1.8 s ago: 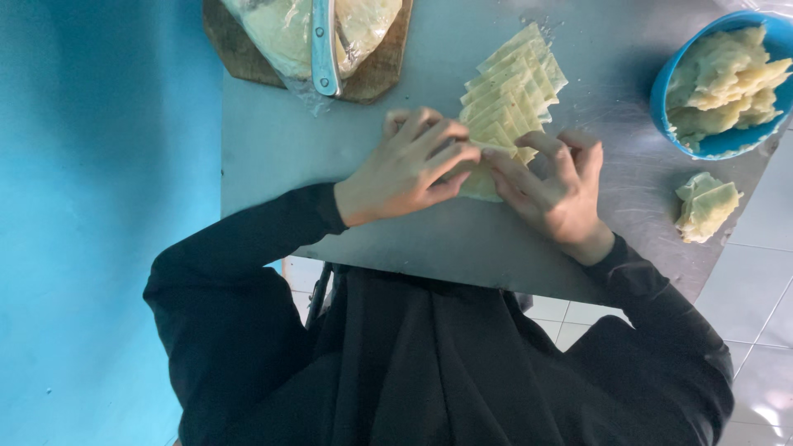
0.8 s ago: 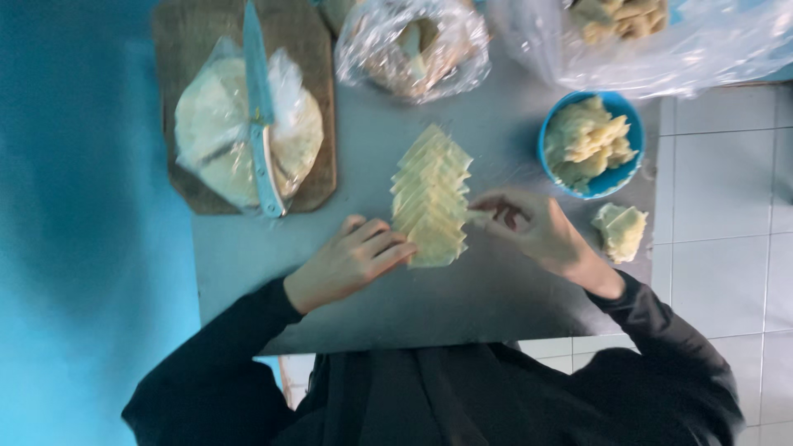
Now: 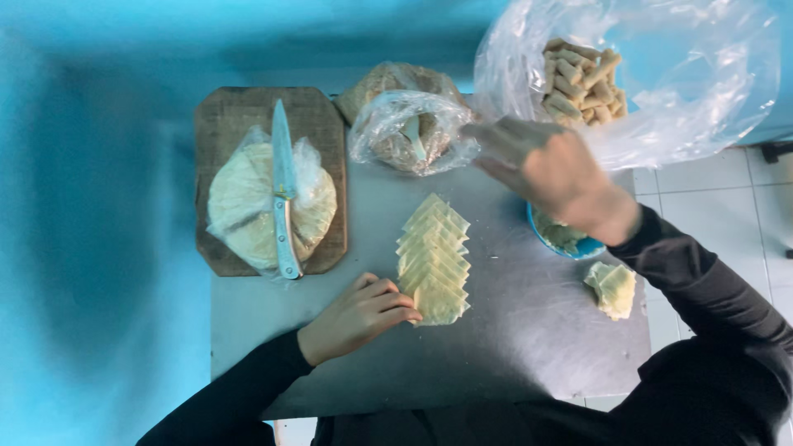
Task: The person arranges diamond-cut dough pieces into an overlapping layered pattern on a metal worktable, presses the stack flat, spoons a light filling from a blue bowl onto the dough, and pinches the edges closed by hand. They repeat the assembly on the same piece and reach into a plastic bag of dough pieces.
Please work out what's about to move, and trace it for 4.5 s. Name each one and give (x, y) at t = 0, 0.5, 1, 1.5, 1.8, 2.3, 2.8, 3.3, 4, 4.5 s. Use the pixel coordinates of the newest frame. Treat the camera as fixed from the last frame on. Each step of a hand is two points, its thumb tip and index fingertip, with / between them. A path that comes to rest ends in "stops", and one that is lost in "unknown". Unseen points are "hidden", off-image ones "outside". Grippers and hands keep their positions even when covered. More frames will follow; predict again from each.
small pale plastic spoon: (415, 138) (410, 129) (425, 113) (443, 128) (448, 149) (474, 231) (483, 342) (474, 349) (477, 352) (472, 349)
thin wedge-shaped dough wrapper: (437, 301) (437, 301) (437, 301) (437, 301) (437, 301) (437, 301) (455, 316) stops
left hand: (397, 321)/(414, 318) (389, 316)/(402, 315) (396, 314)/(406, 314) (405, 341)/(409, 333) (412, 366)/(414, 356) (415, 387)/(418, 380) (432, 396)/(427, 388) stops
right hand: (478, 163)/(468, 127) (414, 130)/(410, 117) (428, 121)/(423, 114) (472, 126)/(464, 120) (484, 161)/(475, 154) (533, 259)/(517, 254) (532, 372)/(522, 359) (524, 390)/(520, 389) (526, 400)/(523, 398) (525, 403)/(517, 397)

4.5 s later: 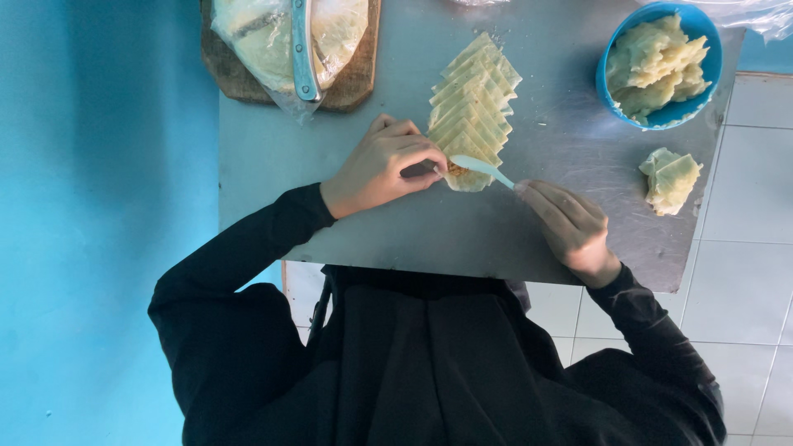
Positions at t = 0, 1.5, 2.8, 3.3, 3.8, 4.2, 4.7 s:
small pale plastic spoon: (483, 168) (497, 176) hidden hidden hidden hidden hidden
left hand: (437, 180)/(439, 168) (439, 178)/(438, 167) (436, 159)/(442, 141) (451, 161)/(462, 139) (454, 179)/(469, 163) (451, 180)/(471, 159) (446, 182)/(466, 161)
right hand: (530, 204)/(524, 190) (544, 205)/(543, 195) outside (527, 173)/(518, 155) (532, 178)/(517, 159) (533, 180)/(518, 160) (506, 165)/(487, 148)

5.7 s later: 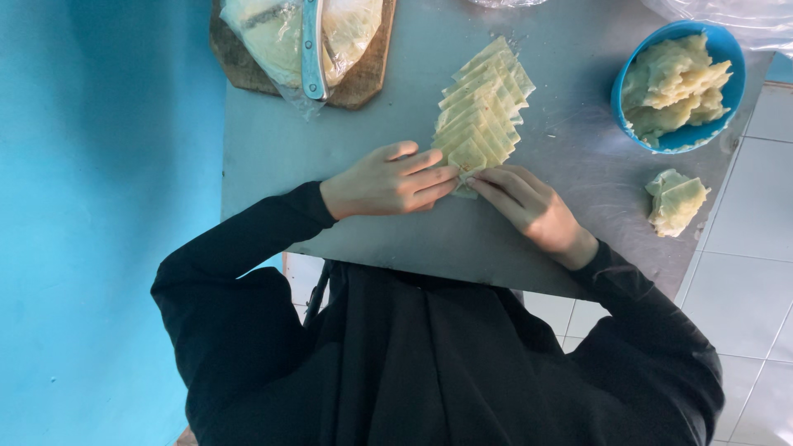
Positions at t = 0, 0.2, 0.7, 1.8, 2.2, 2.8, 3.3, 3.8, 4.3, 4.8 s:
thin wedge-shaped dough wrapper: (466, 178) (467, 179) (466, 180) (480, 167) (478, 167) (474, 172) (473, 167) (473, 156) (475, 144) (474, 136)
left hand: (435, 194)/(454, 175) (435, 194)/(462, 173) (433, 194)/(455, 174) (460, 172)/(460, 158) (458, 173)/(456, 162) (455, 181)/(456, 169) (459, 173)/(449, 163) (459, 159)/(450, 150) (457, 153)/(449, 143) (458, 146)/(444, 136)
right hand: (496, 203)/(474, 177) (495, 201)/(473, 175) (493, 203)/(471, 192) (496, 175)/(498, 163) (499, 181)/(495, 164) (507, 195)/(490, 172) (492, 174)/(489, 162) (505, 163)/(492, 151) (498, 153)/(499, 140) (494, 141)/(493, 130)

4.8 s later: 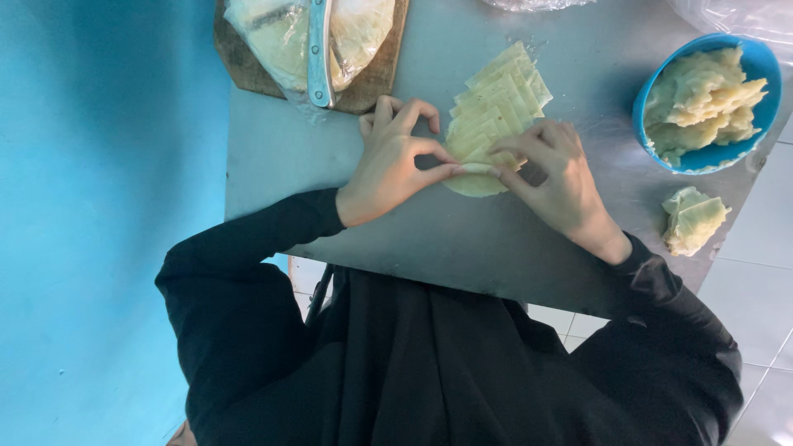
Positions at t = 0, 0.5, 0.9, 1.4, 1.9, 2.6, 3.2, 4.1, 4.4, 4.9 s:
thin wedge-shaped dough wrapper: (477, 168) (476, 164) (474, 160) (472, 153) (476, 144) (490, 129) outside hidden hidden hidden
left hand: (459, 179)/(446, 167) (459, 174)/(459, 164) (459, 167)/(460, 156) (468, 163)/(465, 145) (465, 155)/(471, 136) (429, 180)/(436, 153) (436, 151)/(437, 136) (412, 169)/(428, 165) (410, 175)/(420, 165) (411, 176)/(421, 167)
right hand: (497, 173)/(497, 163) (494, 175)/(487, 160) (495, 172)/(484, 155) (490, 161)/(488, 147) (494, 155)/(488, 136) (486, 142)/(482, 120) outside outside outside outside

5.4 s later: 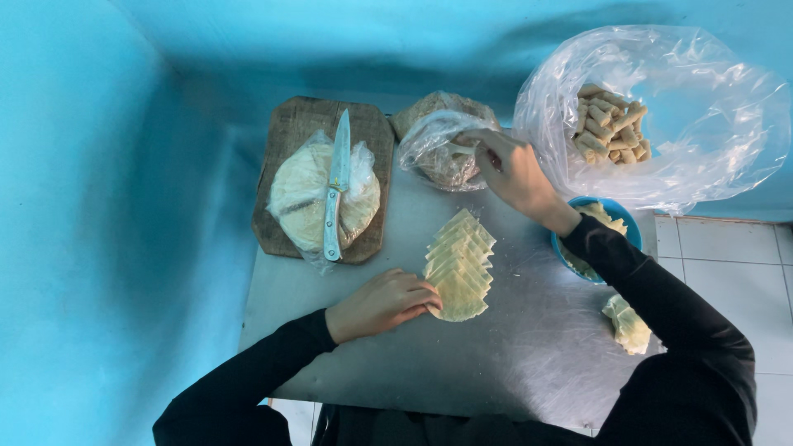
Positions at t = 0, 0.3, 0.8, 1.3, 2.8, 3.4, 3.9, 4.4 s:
small pale plastic spoon: (466, 150) (467, 151) (480, 149) (498, 267) (492, 344) (490, 324) (498, 190) hidden
thin wedge-shaped dough wrapper: (457, 299) (457, 299) (457, 299) (463, 316) (472, 330) (473, 330) (472, 325) (474, 322)
left hand: (428, 315)/(436, 307) (426, 313)/(436, 305) (426, 316)/(433, 306) (436, 338)/(436, 326) (445, 353)/(439, 341) (445, 351)/(443, 338) (447, 349)/(452, 330) (448, 341)/(453, 328)
right hand: (481, 154)/(467, 140) (479, 139)/(463, 136) (517, 144)/(499, 140) (552, 265)/(530, 260) (545, 350)/(529, 338) (545, 322)/(526, 314) (528, 203)/(518, 183) (512, 349)/(501, 331)

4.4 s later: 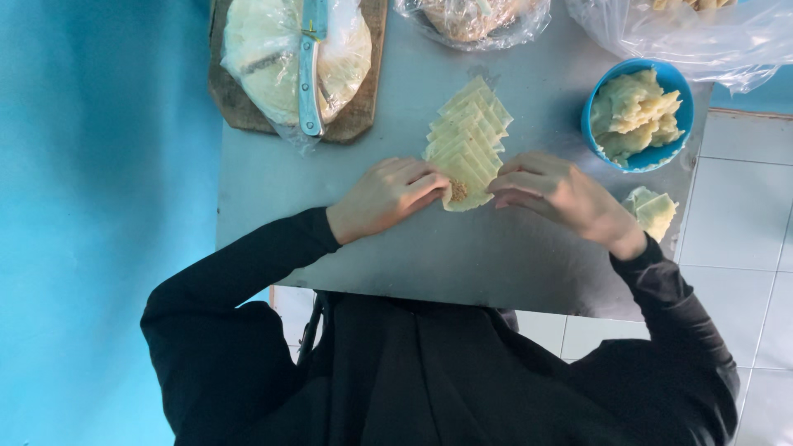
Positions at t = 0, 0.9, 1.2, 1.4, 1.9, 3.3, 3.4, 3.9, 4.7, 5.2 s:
left hand: (435, 202)/(441, 187) (431, 202)/(455, 189) (433, 203)/(452, 191) (434, 203)/(450, 190) (434, 199)/(461, 186) (450, 189)/(446, 179) (450, 188)/(444, 178) (450, 188)/(449, 176) (444, 196)/(449, 180) (460, 194)/(459, 182)
right hand: (502, 208)/(493, 189) (502, 210)/(485, 190) (484, 204)/(483, 185) (497, 207)/(477, 187) (502, 211)/(473, 188) (491, 193)/(486, 179) (495, 193)/(485, 178) (491, 190)/(486, 177) (481, 198)/(476, 183) (492, 192)/(486, 181)

